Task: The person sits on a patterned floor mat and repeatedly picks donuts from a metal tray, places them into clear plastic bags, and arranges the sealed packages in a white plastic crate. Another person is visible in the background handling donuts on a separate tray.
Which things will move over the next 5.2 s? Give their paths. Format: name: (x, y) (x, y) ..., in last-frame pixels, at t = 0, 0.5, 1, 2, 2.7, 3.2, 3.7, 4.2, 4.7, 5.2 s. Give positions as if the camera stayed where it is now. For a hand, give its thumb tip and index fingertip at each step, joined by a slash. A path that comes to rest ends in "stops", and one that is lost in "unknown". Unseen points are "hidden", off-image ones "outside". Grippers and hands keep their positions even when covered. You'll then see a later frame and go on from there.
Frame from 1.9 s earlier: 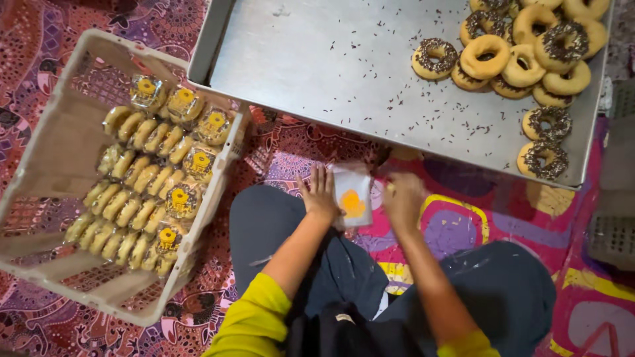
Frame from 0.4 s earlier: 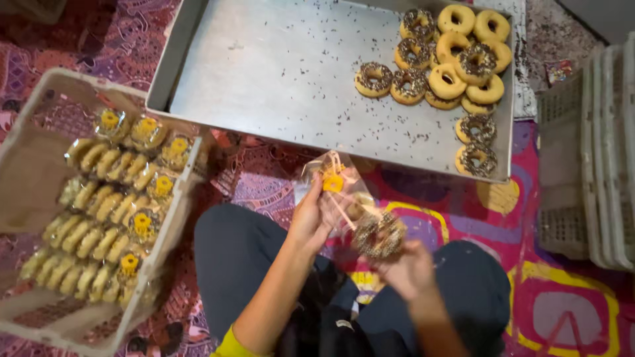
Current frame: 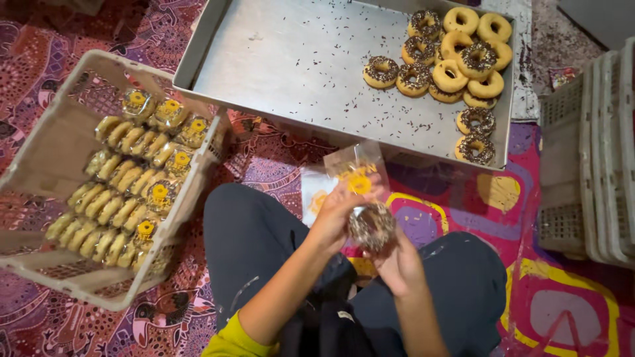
chocolate sprinkle donut: (371, 225) (375, 223) (363, 195) (343, 271) (286, 239) (274, 236) (366, 197) (374, 196) stops
chocolate sprinkle donut: (477, 59) (477, 59) (477, 59) (477, 59) (477, 59) (477, 59) (477, 59) (477, 59) (477, 59) (386, 146)
clear plastic bag with yellow logo: (358, 180) (349, 187) (364, 196) (347, 270) (285, 239) (273, 236) (366, 197) (374, 196) stops
clear plastic bag with yellow logo: (317, 198) (317, 198) (317, 198) (317, 198) (317, 198) (317, 198) (317, 198) (317, 198) (287, 168) (315, 147)
left hand: (366, 197)/(367, 172) (357, 195)/(349, 173) (372, 203)/(366, 190) (332, 256)/(346, 250) (263, 231)/(267, 229) (261, 252)/(258, 242) (315, 212)/(305, 183) (307, 196)/(296, 163) (269, 166)/(287, 163) (292, 146)/(319, 140)
right hand: (397, 224)/(376, 213) (374, 251)/(400, 220) (377, 229)/(395, 217) (426, 246)/(432, 225) (312, 221)/(306, 220) (293, 237)/(296, 231) (365, 193)/(369, 183) (304, 177)/(305, 176) (423, 90)/(451, 70) (383, 174)/(440, 121)

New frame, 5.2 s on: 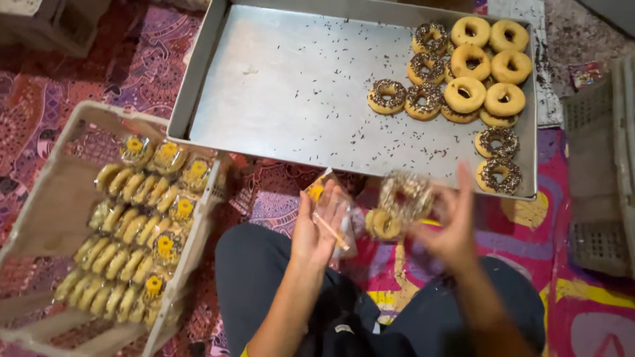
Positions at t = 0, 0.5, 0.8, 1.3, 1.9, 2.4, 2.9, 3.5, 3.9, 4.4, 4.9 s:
chocolate sprinkle donut: (405, 196) (384, 258) (389, 258) (381, 275) outside outside outside outside outside (279, 281) (307, 284)
clear plastic bag with yellow logo: (327, 206) (359, 261) (395, 285) (387, 300) outside outside outside outside outside (273, 289) (306, 288)
left hand: (302, 193)/(329, 182) (371, 247)/(372, 232) (382, 256)/(383, 241) (384, 277)/(354, 236) outside/(404, 348) outside/(400, 345) outside outside outside/(388, 345) (256, 320)/(257, 316) (286, 307)/(291, 292)
right hand: (404, 228)/(464, 166) (377, 283)/(438, 239) (389, 301)/(427, 262) (408, 291)/(405, 281) (423, 345)/(430, 341) (405, 356)/(406, 338) (448, 335)/(455, 338) (467, 300)/(473, 290) outside/(371, 344) (307, 291)/(307, 286) (381, 304)/(369, 294)

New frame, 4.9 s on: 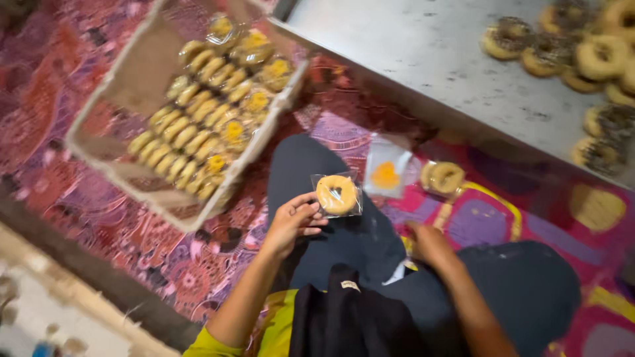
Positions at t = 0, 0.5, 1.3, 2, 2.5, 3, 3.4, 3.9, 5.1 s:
bagged donut: (433, 177) (441, 171) (337, 226) (184, 187) (187, 141) (190, 93) (174, 50) stops
chocolate sprinkle donut: (446, 178) (446, 170) (343, 215) hidden hidden (195, 102) (218, 86) (210, 81) (215, 75)
chocolate sprinkle donut: (336, 194) (431, 166) (354, 191) hidden hidden (189, 194) stops
clear plastic bag with yellow logo: (446, 178) (446, 170) (343, 215) hidden hidden (195, 102) (218, 86) (210, 81) (215, 75)
clear plastic bag with yellow logo: (336, 194) (431, 166) (354, 191) hidden hidden (189, 194) stops
left hand: (315, 206)/(320, 196) (423, 168)/(416, 153) (342, 218)/(342, 173) (192, 182)/(150, 182) (199, 206)/(182, 187) (205, 106)/(179, 78) (187, 51)/(169, 40) (207, 72)/(188, 61) (362, 168)/(364, 126)
right hand: (402, 231)/(392, 220) (439, 169)/(452, 162) (403, 195)/(374, 211) (410, 190)/(388, 188) (406, 193)/(389, 187) (390, 186)/(370, 179) (370, 160)/(351, 155) (369, 165)/(354, 161) (369, 145)/(364, 134)

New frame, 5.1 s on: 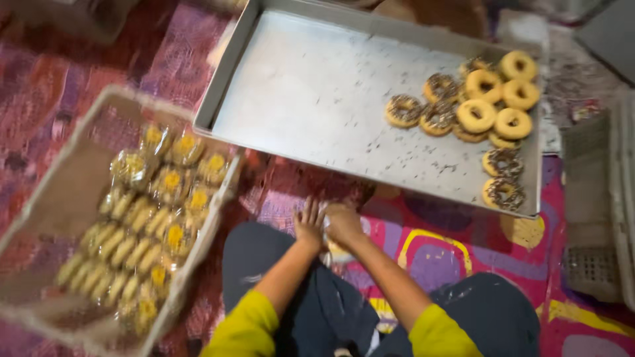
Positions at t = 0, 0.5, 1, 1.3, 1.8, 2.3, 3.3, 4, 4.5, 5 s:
chocolate sprinkle donut: (476, 115) (476, 115) (469, 106) (455, 165) (421, 284) (419, 295) (382, 347) (344, 331) (259, 264) (352, 259)
clear plastic bag with yellow logo: (337, 238) (331, 221) (307, 215) (331, 209) (412, 239) (411, 283) (375, 349) (345, 324) (260, 262) (352, 259)
left hand: (329, 243)/(324, 203) (316, 208)/(284, 184) (296, 203)/(310, 202) (323, 201)/(342, 196) (422, 263)/(421, 238) (411, 294)/(391, 248) (325, 341)/(333, 349) (261, 293)/(283, 293) (241, 296)/(241, 293) (288, 289)/(293, 277)
right hand: (330, 222)/(324, 212) (330, 237)/(331, 208) (467, 125)/(471, 105) (468, 169)/(462, 157) (446, 289)/(429, 262) (438, 293)/(435, 283) outside/(368, 336) (334, 337)/(332, 311) (280, 272)/(281, 267) (356, 262)/(362, 248)

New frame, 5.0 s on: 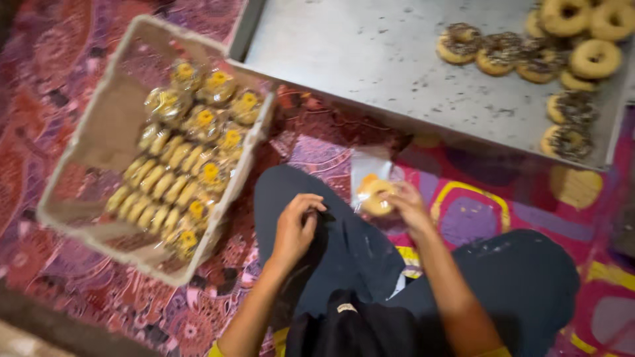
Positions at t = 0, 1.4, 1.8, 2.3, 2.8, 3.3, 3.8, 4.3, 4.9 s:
chocolate sprinkle donut: (377, 197) (429, 192) stops
chocolate sprinkle donut: (499, 54) (490, 19) (456, 157) (441, 203) (427, 228) (431, 281) (410, 272) (310, 214) (432, 197)
clear plastic bag with yellow logo: (377, 197) (429, 192) stops
clear plastic bag with yellow logo: (370, 173) (342, 154) (392, 131) (428, 179) (424, 224) (431, 277) (412, 276) (310, 214) (432, 197)
left hand: (316, 220)/(321, 209) (326, 134)/(344, 133) (366, 118)/(389, 114) (430, 177)/(429, 163) (430, 227)/(416, 195) (423, 264)/(431, 255) (394, 236)/(426, 240) (295, 231)/(293, 231) (366, 221)/(359, 194)
right hand: (383, 198)/(389, 186) (473, 47)/outside (448, 183)/(540, 123) (438, 222)/(506, 177) (452, 219)/(445, 205) (463, 246)/(471, 244) (394, 268)/(394, 259) (335, 215)/(331, 214) (432, 197)/(444, 193)

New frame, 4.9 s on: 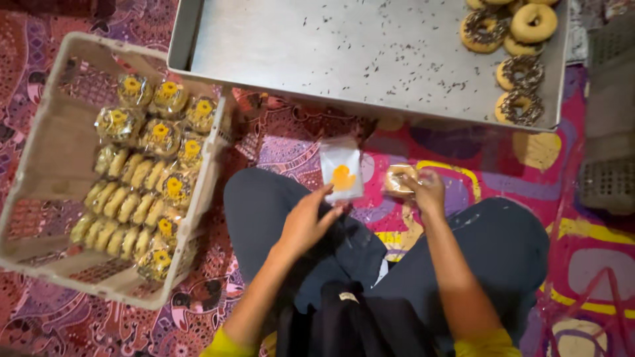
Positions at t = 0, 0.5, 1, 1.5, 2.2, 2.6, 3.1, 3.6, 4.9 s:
chocolate sprinkle donut: (484, 31) (484, 31) (484, 31) (473, 12) (379, 169) (360, 162) (378, 227) (344, 246) (302, 256)
clear plastic bag with yellow logo: (341, 172) (337, 178) (322, 156) (302, 159) (366, 155) (366, 168) (380, 227) (353, 250) (294, 261)
left hand: (337, 214)/(326, 187) (331, 187)/(315, 141) (293, 149)/(310, 147) (286, 142)/(305, 135) (350, 145)/(369, 134) (365, 159)/(374, 154) (359, 201)/(371, 196) (339, 234)/(350, 231) (276, 255)/(280, 243)
right hand: (403, 180)/(413, 174) (319, 155)/(322, 153) (334, 200)/(324, 184) (462, 35)/outside (383, 197)/(450, 137) (380, 204)/(412, 158) (406, 205)/(403, 190) (458, 204)/(454, 174) (309, 269)/(299, 248)

